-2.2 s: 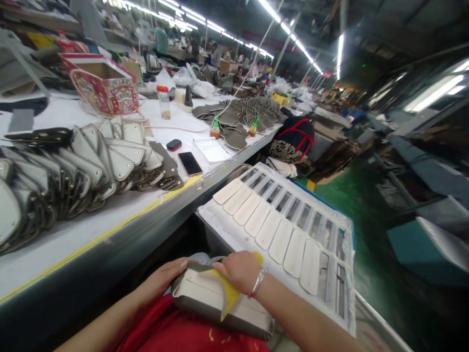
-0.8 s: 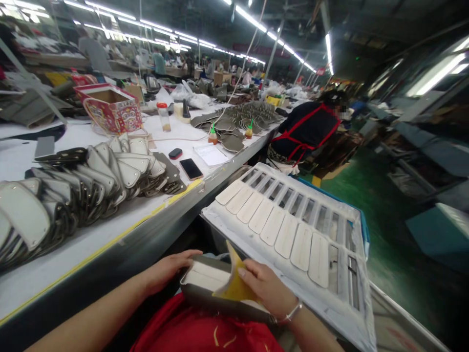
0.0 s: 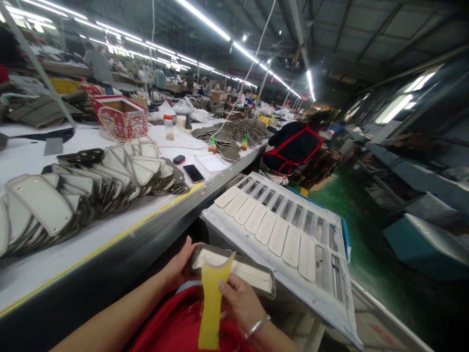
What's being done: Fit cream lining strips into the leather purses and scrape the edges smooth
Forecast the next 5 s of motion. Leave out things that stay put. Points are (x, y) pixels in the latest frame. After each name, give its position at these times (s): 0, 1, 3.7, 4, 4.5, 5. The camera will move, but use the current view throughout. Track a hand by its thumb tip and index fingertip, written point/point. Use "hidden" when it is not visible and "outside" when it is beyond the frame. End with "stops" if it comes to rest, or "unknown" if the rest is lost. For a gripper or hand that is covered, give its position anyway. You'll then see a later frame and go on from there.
yellow plastic scraper: (213, 296) (185, 290) (203, 289) (201, 287) (278, 304) (308, 283)
left hand: (191, 238)/(207, 245) (190, 241)/(202, 244) (221, 257)/(219, 254) (231, 246)/(225, 237) (197, 246)/(203, 243) (237, 287)/(243, 261)
right hand: (216, 281)/(214, 285) (194, 277)/(186, 288) (196, 282)/(195, 287) (203, 272)/(198, 278) (289, 294)/(281, 289) (322, 278)/(319, 274)

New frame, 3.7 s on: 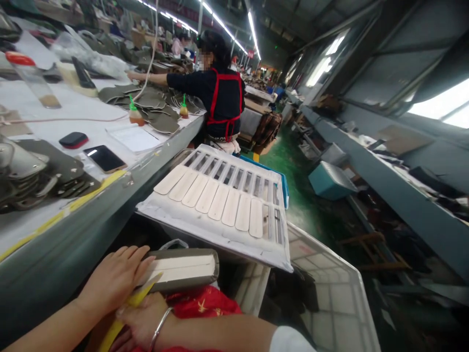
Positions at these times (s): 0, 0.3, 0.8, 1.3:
olive leather purse with cream lining: (172, 271) (172, 269) (164, 281) (165, 273)
yellow plastic scraper: (126, 313) (116, 317) (215, 292) (246, 255)
left hand: (148, 262)/(151, 256) (156, 248)/(152, 236) (88, 275)/(112, 259) (171, 291)/(176, 259)
right hand: (110, 311)/(111, 317) (114, 299)/(113, 305) (225, 278)/(219, 273) (257, 247)/(257, 241)

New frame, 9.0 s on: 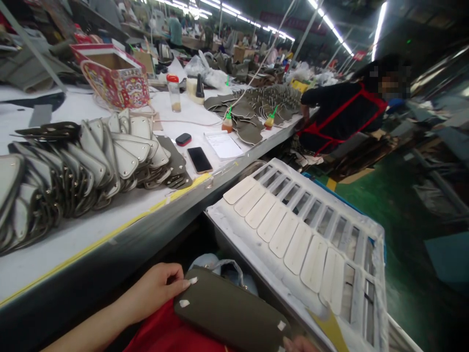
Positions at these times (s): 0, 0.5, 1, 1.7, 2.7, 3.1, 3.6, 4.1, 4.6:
olive leather purse with cream lining: (233, 311) (233, 316) (237, 320) (232, 322) (228, 313) (225, 318) (223, 314) (229, 319) (235, 324)

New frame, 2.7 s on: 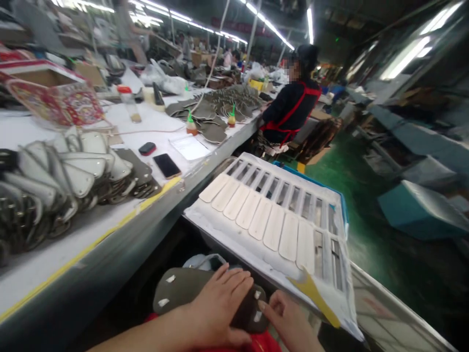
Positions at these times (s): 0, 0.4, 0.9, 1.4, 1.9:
left hand: (243, 330)/(247, 284) (154, 280)/(145, 296) (159, 283)/(147, 295) (160, 283)/(149, 289) (181, 315)/(194, 268)
right hand: (262, 299)/(271, 309) (173, 327)/(188, 265) (164, 320)/(179, 267) (165, 320)/(169, 280) (226, 342)/(230, 277)

